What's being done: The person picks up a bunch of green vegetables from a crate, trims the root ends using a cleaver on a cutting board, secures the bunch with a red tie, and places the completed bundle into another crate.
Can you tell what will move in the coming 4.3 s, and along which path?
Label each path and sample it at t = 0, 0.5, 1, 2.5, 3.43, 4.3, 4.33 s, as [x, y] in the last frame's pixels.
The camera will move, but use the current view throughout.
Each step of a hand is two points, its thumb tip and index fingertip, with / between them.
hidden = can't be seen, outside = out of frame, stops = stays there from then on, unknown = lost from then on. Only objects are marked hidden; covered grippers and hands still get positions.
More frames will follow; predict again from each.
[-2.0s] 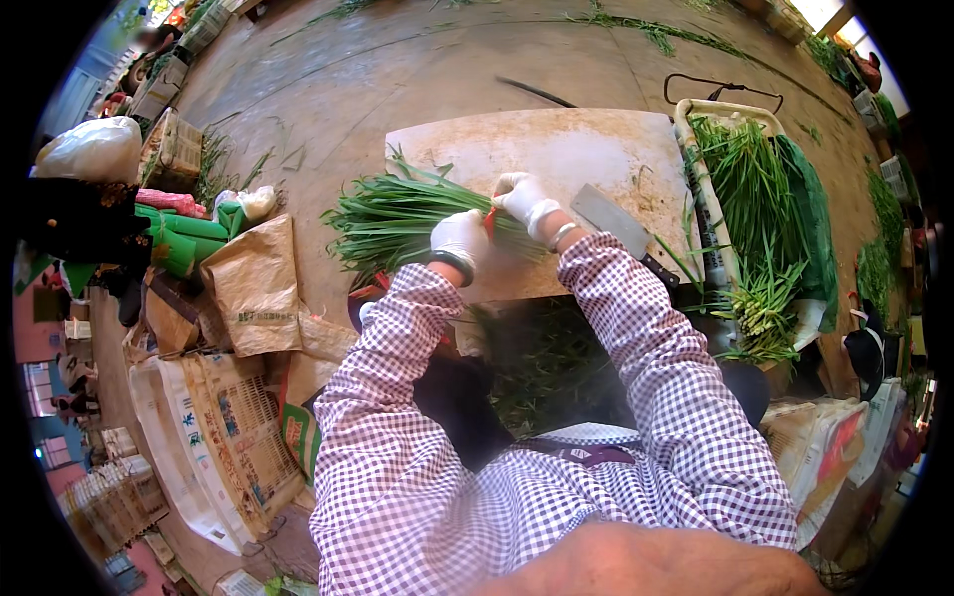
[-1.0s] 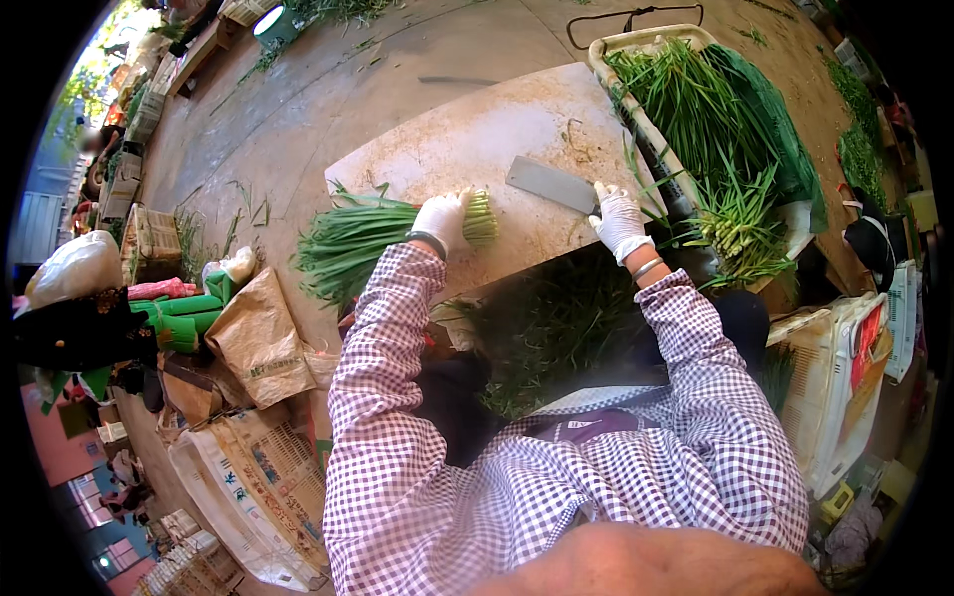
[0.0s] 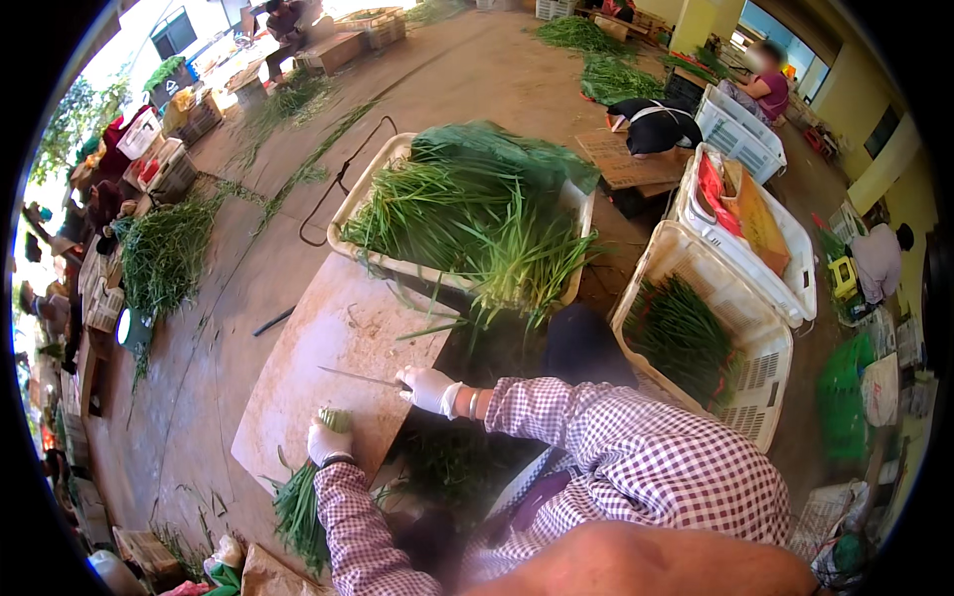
bunch of green vegetables with red tie: [310, 481] [325, 480] [322, 489] [319, 483] [332, 481] [447, 489] [448, 492]
cleaver with black handle: [373, 380] [381, 374] [367, 413] [334, 406] [372, 410] [362, 380] [364, 385]
left hand: [350, 424]/[320, 419] [373, 424]/[322, 407] [364, 421]/[337, 423] [352, 420]/[334, 418] [361, 475]/[319, 462] [432, 481]/[416, 460] [433, 481]/[417, 461]
right hand: [401, 394]/[401, 382] [410, 388]/[415, 382] [406, 421]/[409, 415] [369, 414]/[371, 414] [393, 390]/[388, 390] [363, 396]/[350, 383] [362, 402]/[348, 386]

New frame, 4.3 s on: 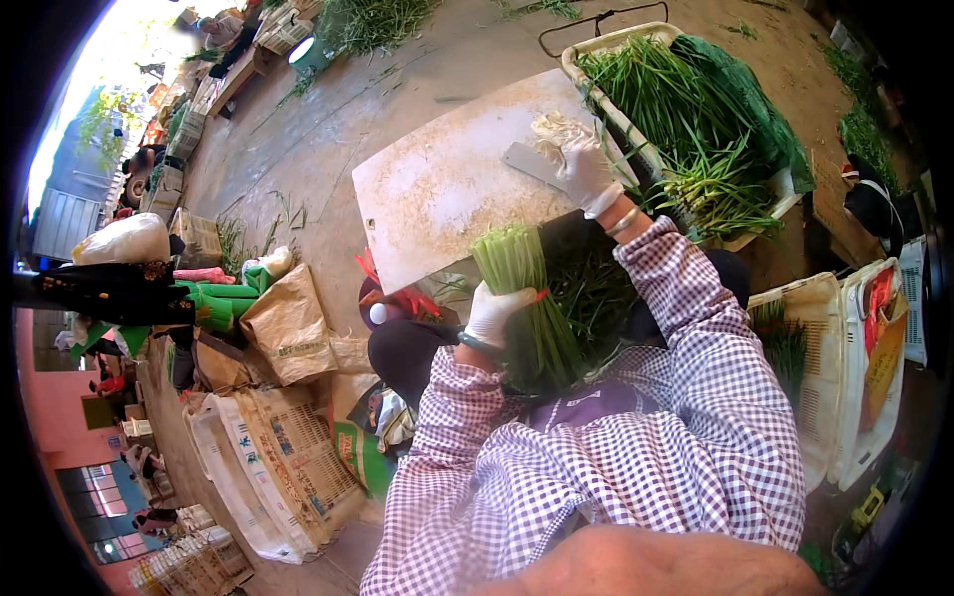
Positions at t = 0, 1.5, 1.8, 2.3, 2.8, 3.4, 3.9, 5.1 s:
bunch of green vegetables with red tie: [531, 310] [562, 330] [562, 330] [565, 330] [586, 332] [577, 331] [586, 342] [516, 331]
cleaver with black handle: [540, 167] [552, 188] stops
left hand: [529, 290]/[528, 265] [575, 324]/[557, 286] [578, 331]/[558, 283] [586, 349]/[569, 294] [596, 360]/[583, 314] [594, 363]/[578, 313] [592, 374]/[577, 321] [546, 354]/[534, 334]
right hand: [529, 178]/[525, 159] [566, 296]/[570, 280] [569, 308]/[563, 293] [582, 326]/[572, 321] [597, 324]/[588, 309] [624, 323]/[620, 313] [611, 314]/[602, 301] [626, 325]/[612, 309]

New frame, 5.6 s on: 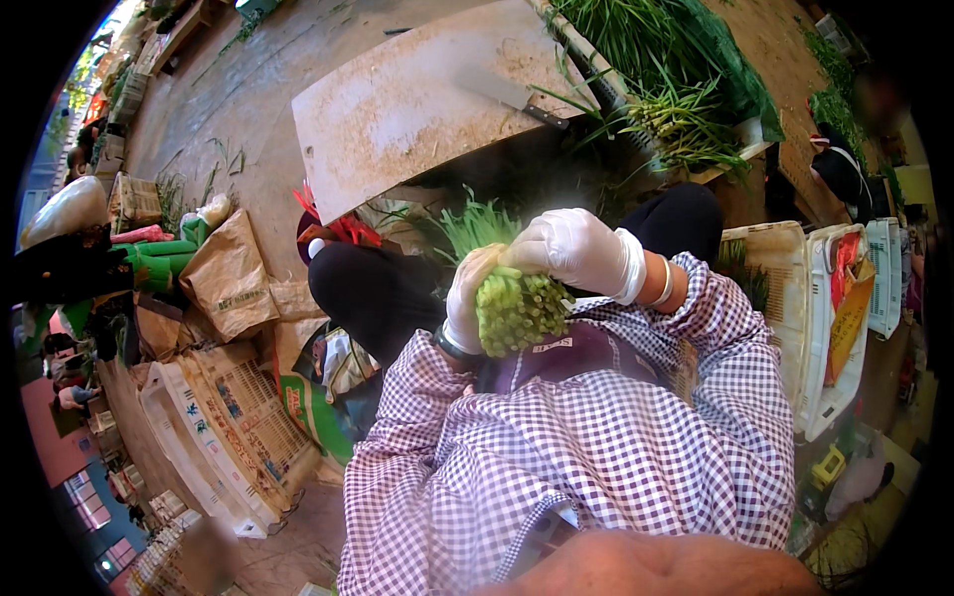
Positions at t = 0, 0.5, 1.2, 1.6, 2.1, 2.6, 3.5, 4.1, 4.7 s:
bunch of green vegetables with red tie: [510, 286] [527, 301] [530, 301] [531, 299] [530, 293] [532, 293] [534, 291] [530, 284] [514, 285]
left hand: [514, 288]/[500, 252] [524, 290]/[531, 268] [527, 300]/[527, 270] [527, 290]/[531, 269] [540, 308]/[525, 264] [547, 322]/[530, 271] [545, 318]/[527, 267] [543, 304]/[516, 260] [535, 304]/[509, 258]
right hand: [527, 269]/[515, 262] [545, 284]/[539, 273] [554, 297]/[549, 276] [556, 292]/[555, 280] [558, 284]/[554, 271] [552, 284]/[551, 276] [554, 272]/[557, 264] [566, 254]/[574, 242] [546, 277]/[547, 272]

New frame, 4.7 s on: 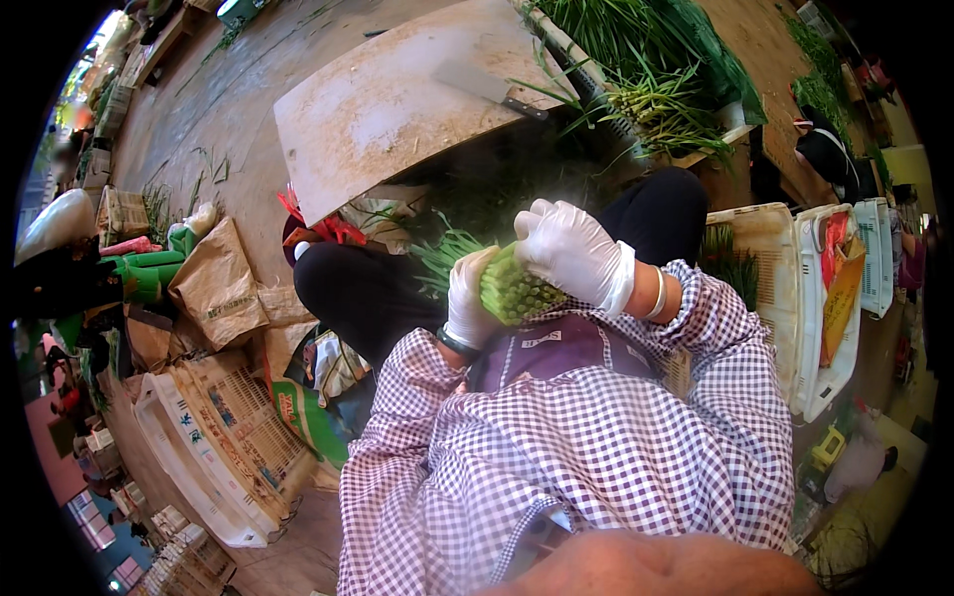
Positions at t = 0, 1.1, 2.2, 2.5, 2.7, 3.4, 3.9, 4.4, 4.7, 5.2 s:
bunch of green vegetables with red tie: [499, 276] [501, 266] [496, 230] [505, 210] [523, 223] [548, 200] [548, 162] [530, 144] [523, 140] [496, 161]
left hand: [521, 294]/[493, 249] [530, 287]/[518, 247] [515, 242]/[499, 202] [531, 236]/[515, 193] [545, 248]/[537, 198] [604, 257]/[616, 209] [540, 225]/[513, 188] [525, 164]/[531, 150] [495, 153]/[518, 145] [484, 161]/[508, 152]
right hand: [530, 264]/[530, 259] [563, 175]/[516, 156] [531, 141]/[561, 84] [541, 207]/[529, 193] [559, 214]/[545, 207] [656, 189]/[620, 205] [581, 191]/[559, 186] [548, 176]/[549, 158] [541, 172]/[548, 151] [527, 210]/[557, 153]

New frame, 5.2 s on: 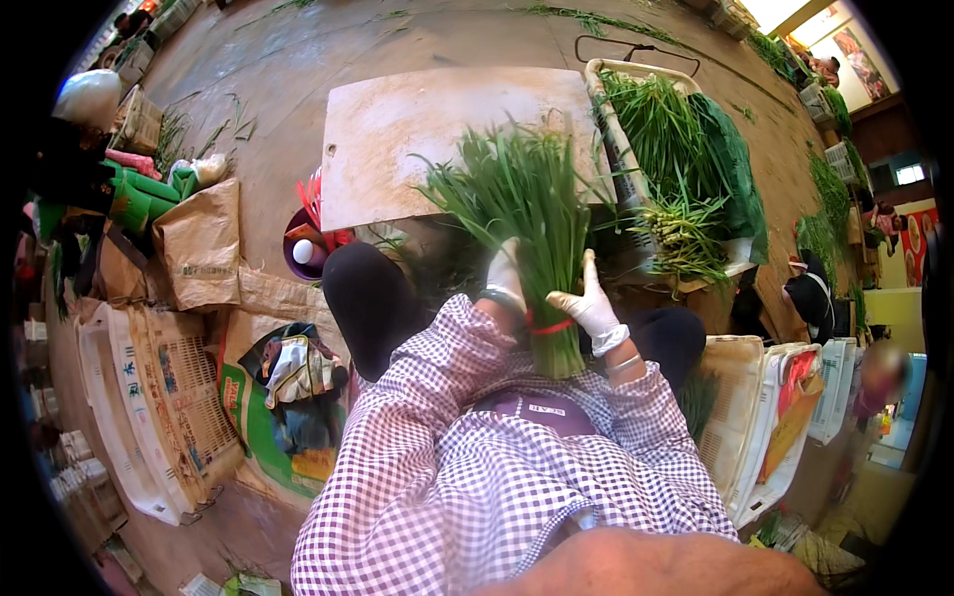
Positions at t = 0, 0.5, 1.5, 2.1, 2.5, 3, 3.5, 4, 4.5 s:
bunch of green vegetables with red tie: [534, 238] [569, 232] [534, 244] [674, 276] [733, 322] [760, 389] [738, 396] [764, 455] [656, 397]
left hand: [524, 235]/[548, 234] [557, 253]/[543, 246] [521, 256]/[546, 251] [655, 301]/[670, 283] [723, 339]/[722, 319] [721, 408]/[741, 353] [704, 401]/[717, 369] [754, 344]/[740, 319] [614, 224]/[603, 214]
right hand: [547, 294]/[587, 248] [574, 286]/[568, 264] [553, 324]/[590, 270] [651, 393]/[709, 335] [701, 418]/[735, 387] [742, 402]/[743, 370] [708, 407]/[742, 390] [759, 447]/[772, 432] [639, 384]/[655, 376]

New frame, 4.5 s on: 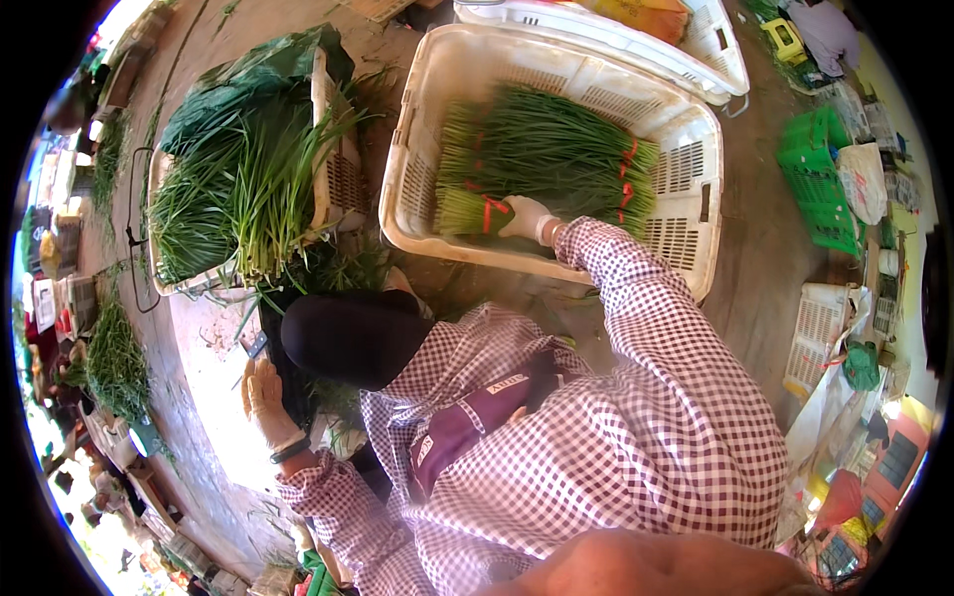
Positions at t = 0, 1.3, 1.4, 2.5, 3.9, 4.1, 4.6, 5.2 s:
loose bunch of green vegetables: [279, 206] [279, 207] [277, 207] [310, 231] [182, 455] [186, 470] [186, 459] [200, 456]
left hand: [250, 377]/[251, 361] [288, 233]/[246, 244] [292, 236]/[252, 245] [335, 235]/[345, 228] [208, 445]/[186, 439] [188, 456]/[180, 454] [199, 441]/[186, 439] [271, 468]/[270, 466]
right hand: [500, 236]/[502, 201] [288, 206]/[297, 216] [283, 207]/[291, 218] [340, 272]/[336, 260] [196, 460]/[189, 450] [201, 477]/[187, 464] [194, 478]/[184, 469] [192, 456]/[185, 455]

